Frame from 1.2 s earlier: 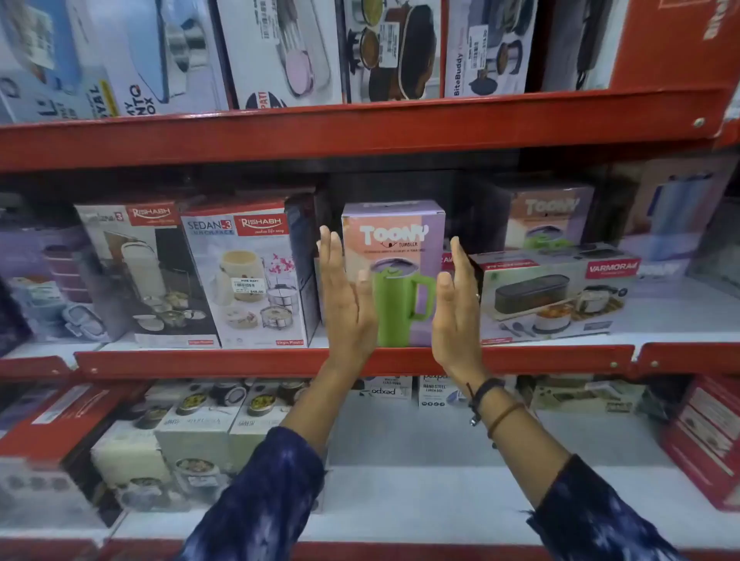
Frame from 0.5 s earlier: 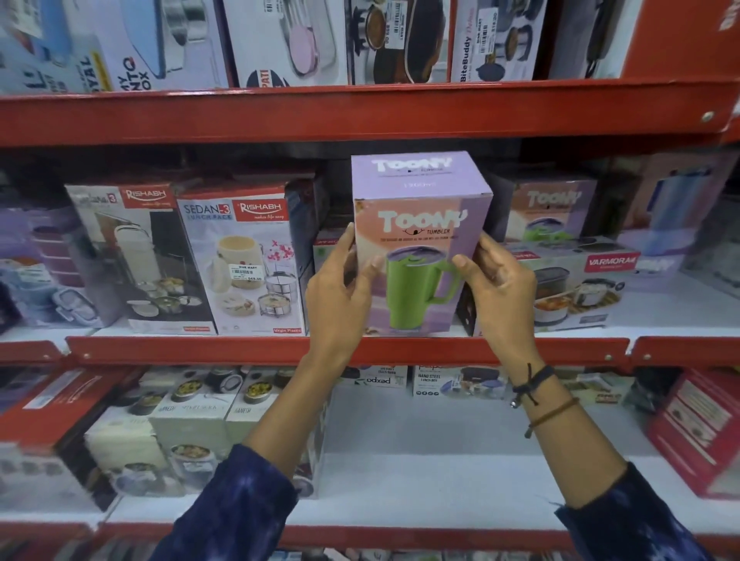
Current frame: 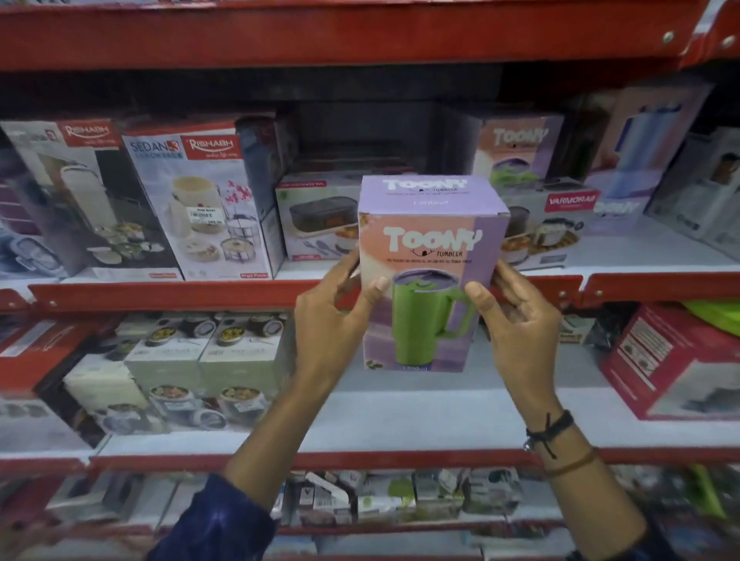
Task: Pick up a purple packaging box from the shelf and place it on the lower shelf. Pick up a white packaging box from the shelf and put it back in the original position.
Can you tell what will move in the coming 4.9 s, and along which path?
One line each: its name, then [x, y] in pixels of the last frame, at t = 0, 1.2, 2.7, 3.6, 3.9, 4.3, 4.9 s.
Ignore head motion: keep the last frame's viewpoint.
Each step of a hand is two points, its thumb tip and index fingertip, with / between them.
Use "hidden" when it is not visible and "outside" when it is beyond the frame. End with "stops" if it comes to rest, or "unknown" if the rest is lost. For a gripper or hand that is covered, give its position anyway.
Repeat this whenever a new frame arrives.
purple Toony tumbler box: [424, 278] [432, 379] stops
white Varmora lunchbox carton: [534, 227] [534, 227] [461, 238] [367, 218] [348, 233] stops
left hand: [380, 276]/[362, 244] [399, 393]/[388, 363] [362, 248]/[355, 238] [319, 236]/[276, 211] [328, 255]/[282, 219] [334, 269]/[305, 238] [395, 383]/[375, 359]
right hand: [471, 288]/[492, 251] [464, 391]/[466, 371] [554, 243]/[566, 224] [422, 225]/[451, 200] [405, 241]/[429, 218] [408, 252]/[431, 225] [479, 375]/[477, 363]

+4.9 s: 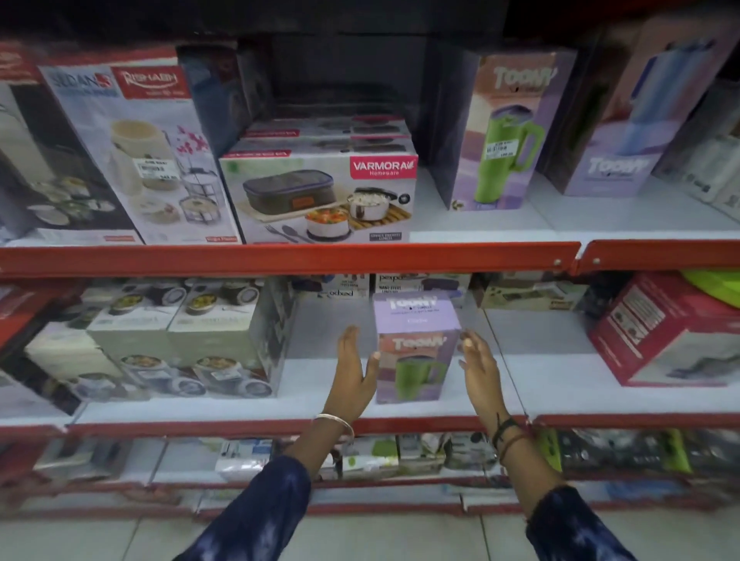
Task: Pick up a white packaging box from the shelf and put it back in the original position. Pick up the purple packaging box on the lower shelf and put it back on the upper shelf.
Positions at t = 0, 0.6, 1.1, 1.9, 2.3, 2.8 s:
purple Toony tumbler box: [414, 350] [430, 349] [454, 291] [528, 186] [538, 139] [521, 153]
left hand: [377, 354]/[357, 328] [386, 367]/[381, 344] [389, 270]/[393, 261] [472, 193]/[446, 155] [477, 176]/[467, 127] [469, 177]/[466, 131]
right hand: [465, 345]/[463, 332] [472, 365]/[464, 353] [514, 288]/[513, 266] [576, 196]/[594, 156] [571, 165]/[594, 128] [549, 169]/[564, 145]

